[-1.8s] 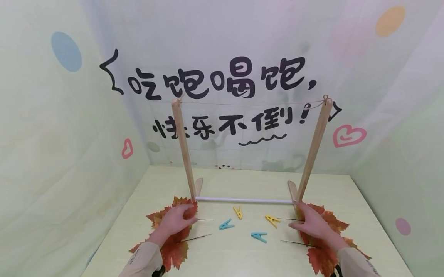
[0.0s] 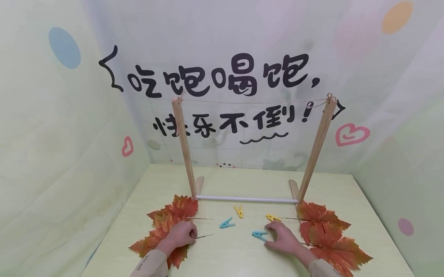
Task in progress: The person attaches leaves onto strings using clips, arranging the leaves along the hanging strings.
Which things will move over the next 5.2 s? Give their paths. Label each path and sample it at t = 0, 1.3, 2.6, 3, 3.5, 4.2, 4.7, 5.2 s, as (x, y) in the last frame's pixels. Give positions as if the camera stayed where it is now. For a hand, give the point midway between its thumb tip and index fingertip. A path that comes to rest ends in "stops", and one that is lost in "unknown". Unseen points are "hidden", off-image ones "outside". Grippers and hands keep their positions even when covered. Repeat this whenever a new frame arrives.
red-orange maple leaf: (163, 247) (168, 245) (184, 212) (196, 191) (204, 164) (209, 150) stops
blue clothespin: (259, 235) (261, 230) (261, 200) (262, 192) (260, 178) (257, 170) (249, 144) (242, 122)
left hand: (190, 238) (185, 221) (192, 178) (197, 162) (200, 135) (201, 119) stops
right hand: (256, 234) (257, 229) (259, 199) (260, 191) (258, 177) (256, 169) (250, 144) (243, 122)

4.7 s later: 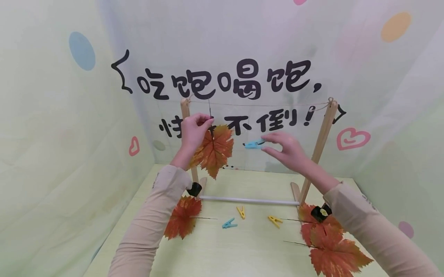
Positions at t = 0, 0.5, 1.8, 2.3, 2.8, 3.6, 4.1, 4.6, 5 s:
blue clothespin: (253, 145) (246, 123) (222, 104) (219, 100) (217, 101) stops
right hand: (254, 144) (248, 123) (221, 103) (218, 99) (216, 100) (214, 100) (214, 99) (215, 97) (219, 101)

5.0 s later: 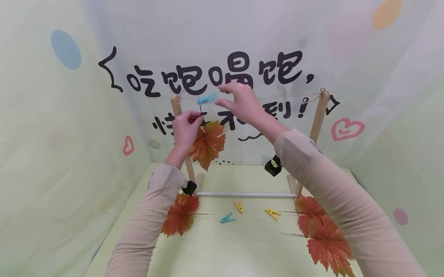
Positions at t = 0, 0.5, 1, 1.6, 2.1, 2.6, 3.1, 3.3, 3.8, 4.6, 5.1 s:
red-orange maple leaf: (180, 215) (180, 215) (180, 215) (180, 215) (180, 215) (180, 215) (180, 215) (180, 215) (180, 215) (180, 215) (169, 211)
left hand: (196, 115) (193, 119) (191, 132) (196, 158) (196, 178) (193, 190) (193, 205) (194, 208) (196, 212) stops
right hand: (209, 96) (216, 110) (230, 130) (246, 153) (259, 168) (268, 180) (271, 192) (271, 196) (272, 204) (269, 213) (269, 215)

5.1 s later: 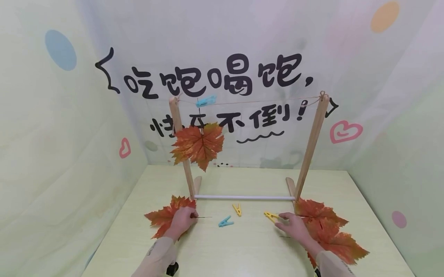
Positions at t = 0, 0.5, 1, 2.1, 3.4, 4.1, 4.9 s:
red-orange maple leaf: (169, 216) (167, 219) (170, 220) (202, 213) (232, 175) (236, 154) (235, 151)
yellow clothespin: (271, 217) (271, 217) (271, 219) (271, 199) (274, 162) (272, 144) (262, 123)
left hand: (192, 217) (191, 218) (189, 211) (206, 188) (225, 150) (227, 128) (225, 123)
right hand: (269, 218) (266, 218) (266, 220) (265, 198) (272, 161) (271, 144) (261, 124)

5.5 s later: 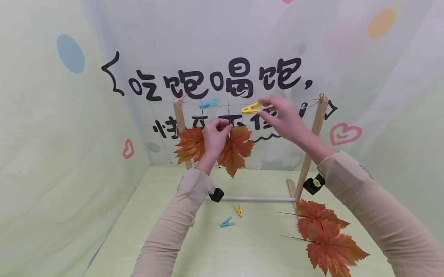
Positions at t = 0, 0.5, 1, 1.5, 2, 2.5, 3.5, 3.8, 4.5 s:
yellow clothespin: (252, 109) (245, 101) (242, 100) (238, 100) (236, 102) stops
left hand: (224, 123) (224, 123) (225, 122) (224, 123) (224, 123) (224, 122) (222, 124) (224, 129) (237, 150)
right hand: (250, 108) (244, 100) (239, 97) (236, 98) (233, 100) (233, 101) (247, 103) (255, 111) (273, 140)

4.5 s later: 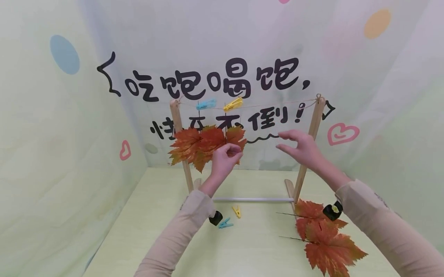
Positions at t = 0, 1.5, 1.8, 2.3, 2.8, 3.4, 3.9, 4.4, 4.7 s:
red-orange maple leaf: (331, 249) (331, 249) (331, 249) (331, 249) (331, 249) (327, 251) (323, 249) (315, 245) (310, 244)
left hand: (234, 151) (256, 202) (263, 210) (271, 226) (275, 235) (274, 235) (275, 225) (271, 212) (270, 213)
right hand: (270, 141) (295, 192) (295, 198) (294, 205) (293, 207) (293, 208) (294, 206) (293, 203) (292, 202)

